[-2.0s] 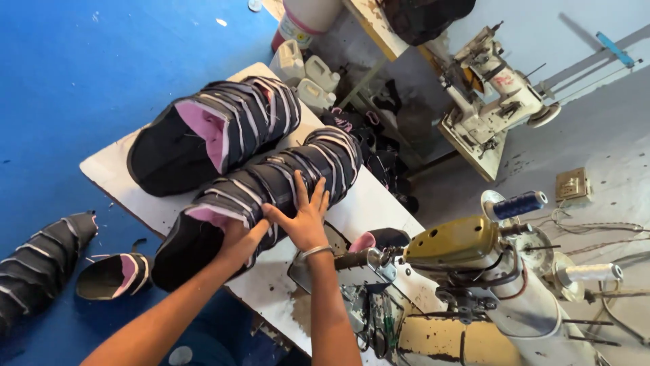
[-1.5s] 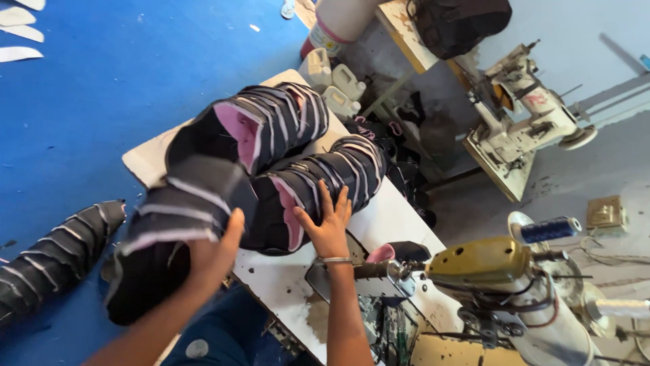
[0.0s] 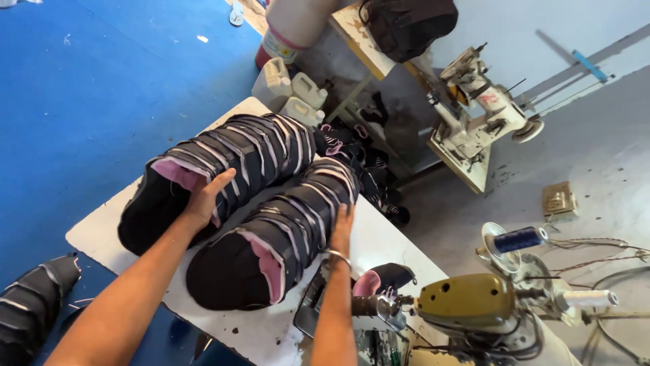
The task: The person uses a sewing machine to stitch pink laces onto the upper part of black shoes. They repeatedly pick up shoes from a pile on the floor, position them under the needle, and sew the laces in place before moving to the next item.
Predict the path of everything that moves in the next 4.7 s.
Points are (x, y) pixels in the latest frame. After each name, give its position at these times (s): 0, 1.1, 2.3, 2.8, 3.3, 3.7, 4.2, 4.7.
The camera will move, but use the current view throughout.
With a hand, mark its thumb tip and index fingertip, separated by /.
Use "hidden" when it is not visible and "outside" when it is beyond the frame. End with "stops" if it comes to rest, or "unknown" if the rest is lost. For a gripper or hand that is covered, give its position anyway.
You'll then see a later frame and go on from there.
small nested bunch of black shoe uppers: (173, 198) (203, 213) stops
long nested stack of black shoe uppers: (279, 234) (296, 237) (404, 291) stops
black shoe upper with pink laces: hidden (242, 270) (315, 355) (324, 357) outside outside outside outside
left hand: (231, 172)/(228, 157) (302, 272)/(283, 249) outside outside/(349, 346) outside/(336, 363) outside outside outside/(335, 365)
right hand: (351, 189)/(363, 184) outside outside (358, 359)/(347, 359) (357, 363)/(353, 352) outside outside outside

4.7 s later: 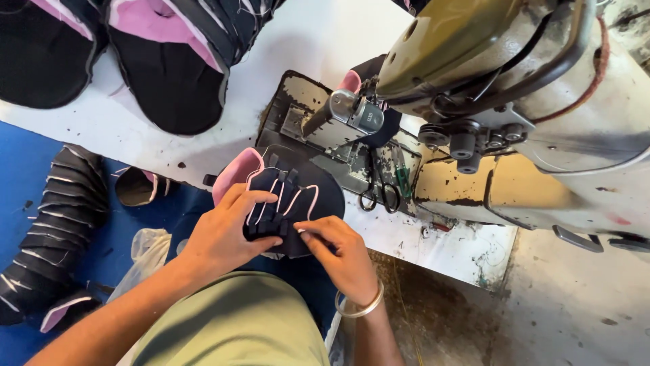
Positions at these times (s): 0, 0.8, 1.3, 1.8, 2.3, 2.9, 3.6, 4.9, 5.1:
black shoe upper with pink laces: (279, 201) (280, 203) (272, 217) (273, 215) (273, 217) (272, 218) (288, 210) (292, 211) (296, 225)
left hand: (277, 243)/(271, 198) (271, 233)/(273, 202) (264, 230)/(268, 177) (253, 240)/(270, 193) (272, 217)/(267, 208) (275, 228)/(281, 206) (272, 224)/(280, 200) (273, 221)/(278, 181) (271, 233)/(278, 182)
right hand: (305, 237)/(300, 227) (292, 243)/(290, 230) (358, 207)/(350, 206) (311, 215)/(311, 211) (299, 217)/(304, 212) (292, 219)/(298, 203) (337, 233)/(336, 233) (293, 235)/(297, 228) (383, 194)/(381, 193)

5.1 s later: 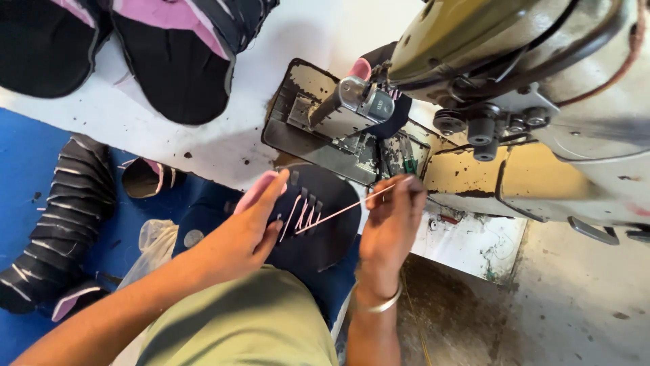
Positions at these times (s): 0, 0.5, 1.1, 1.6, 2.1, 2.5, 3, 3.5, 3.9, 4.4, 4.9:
black shoe upper with pink laces: (300, 216) (296, 203) (293, 202) (288, 223) (297, 237) (310, 271) (319, 287) (312, 291) (334, 235) (350, 150) (336, 156)
left hand: (274, 224)/(281, 172) (286, 206)/(294, 181) (287, 213)/(301, 194) (288, 210)/(288, 201) (296, 245)/(291, 203) (311, 277)/(326, 235) (329, 284)/(332, 253) (330, 289)/(333, 257) (340, 218)/(346, 185) (354, 92)/(354, 63) (342, 92)/(344, 69)
right hand: (388, 185)/(386, 184) (318, 208)/(319, 201) (309, 213)/(314, 205) (300, 221)/(309, 209) (367, 200)/(363, 195) (346, 263)/(344, 247) (346, 297)/(350, 285) (353, 290)/(344, 261) (356, 215)/(368, 208) (380, 91)/(389, 61) (366, 108)/(372, 113)

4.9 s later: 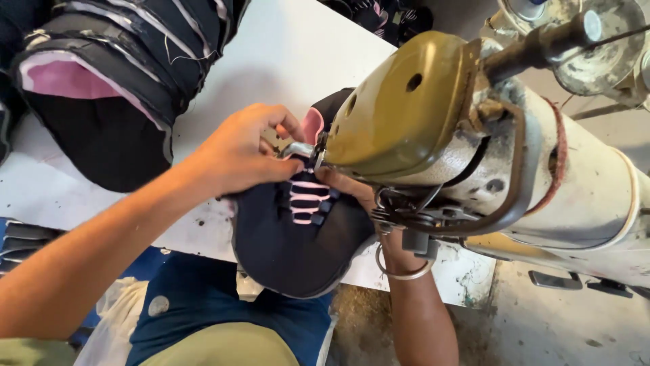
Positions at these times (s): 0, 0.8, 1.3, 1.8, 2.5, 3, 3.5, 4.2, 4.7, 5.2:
black shoe upper with pink laces: (325, 114) (325, 114) (312, 95) (317, 107) (317, 107) (317, 107) (299, 106) hidden hidden hidden
black shoe upper with pink laces: (303, 216) (307, 208) (306, 208) (306, 213) (306, 209) (309, 213) (310, 227) (310, 227) (302, 208) (336, 209)
black-handled scissors: hidden hidden hidden hidden hidden hidden (358, 214) (355, 225) (369, 195) (369, 195)
sewing machine reverse lever: (556, 282) (556, 282) (556, 282) (527, 280) (560, 286) (578, 279) stops
left hand: (297, 166)/(297, 141) (300, 160)/(301, 143) (298, 156)/(299, 142) (298, 160)/(301, 147) (299, 154)/(302, 143) (299, 144)/(300, 136) (326, 109)/(339, 86) (310, 39)/outside (285, 183)/(268, 97) (290, 196)/(280, 168)
right hand: (326, 175)/(334, 177) (329, 172)/(332, 147) (379, 190)/(386, 179) (469, 241)/(511, 262) (505, 244)/(543, 266) (514, 266)/(536, 280) (352, 230)/(361, 230) (358, 219)/(355, 231) outside outside

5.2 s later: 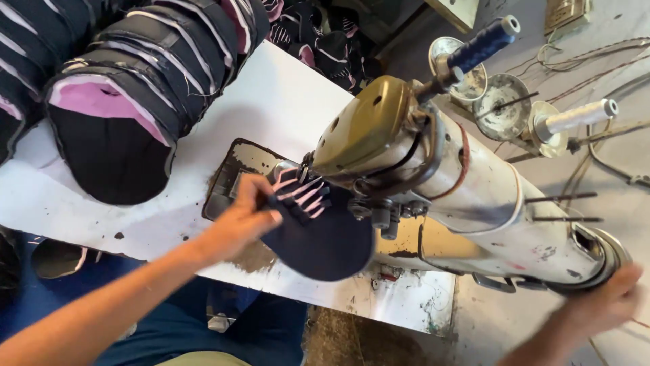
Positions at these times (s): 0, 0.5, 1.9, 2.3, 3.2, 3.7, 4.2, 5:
long nested stack of black shoe uppers: (147, 81) (147, 81) (159, 91) (152, 83) (128, 125) stops
black shoe upper with pink laces: (317, 222) (303, 130) (300, 136) stops
black shoe upper with pink laces: hidden hidden (105, 161) (106, 150) (228, 249) (235, 270) (210, 290) (233, 258)
sewing machine handwheel: (599, 264) (578, 248) (585, 252) hidden hidden hidden hidden hidden
left hand: (277, 215)/(269, 192) (322, 189)/(322, 179) (164, 165)/(134, 146) (182, 146)/(143, 115) (185, 286)/(160, 268) (219, 287)/(222, 245) (186, 324)/(207, 248) (225, 302)/(229, 249)
right hand: (627, 257)/(616, 257) (576, 198)/(591, 210) (233, 290)/(237, 288) (211, 304)/(217, 301) (261, 265)/(278, 244) (293, 251)/(285, 244) (418, 263)/(418, 262) (253, 299)/(253, 288)

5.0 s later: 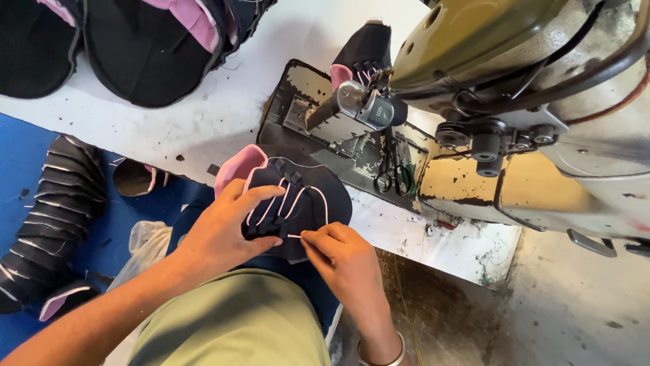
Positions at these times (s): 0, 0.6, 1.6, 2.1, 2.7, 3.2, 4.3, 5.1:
black shoe upper with pink laces: (284, 201) (288, 208) (291, 217) (285, 217) (281, 212) (287, 210) (289, 216) (294, 225)
left hand: (277, 246)/(280, 191) (271, 226)/(276, 187) (284, 229)/(283, 207) (284, 223)/(281, 221) (263, 243)/(279, 196) (273, 219)/(278, 207) (277, 253)/(292, 210) (275, 247)/(289, 191)
right hand: (306, 246)/(305, 234) (287, 251)/(284, 234) (321, 215)/(322, 210) (309, 223)/(312, 216) (417, 189)/(411, 189) (300, 243)/(301, 236) (288, 254)/(290, 239) (383, 199)/(378, 199)

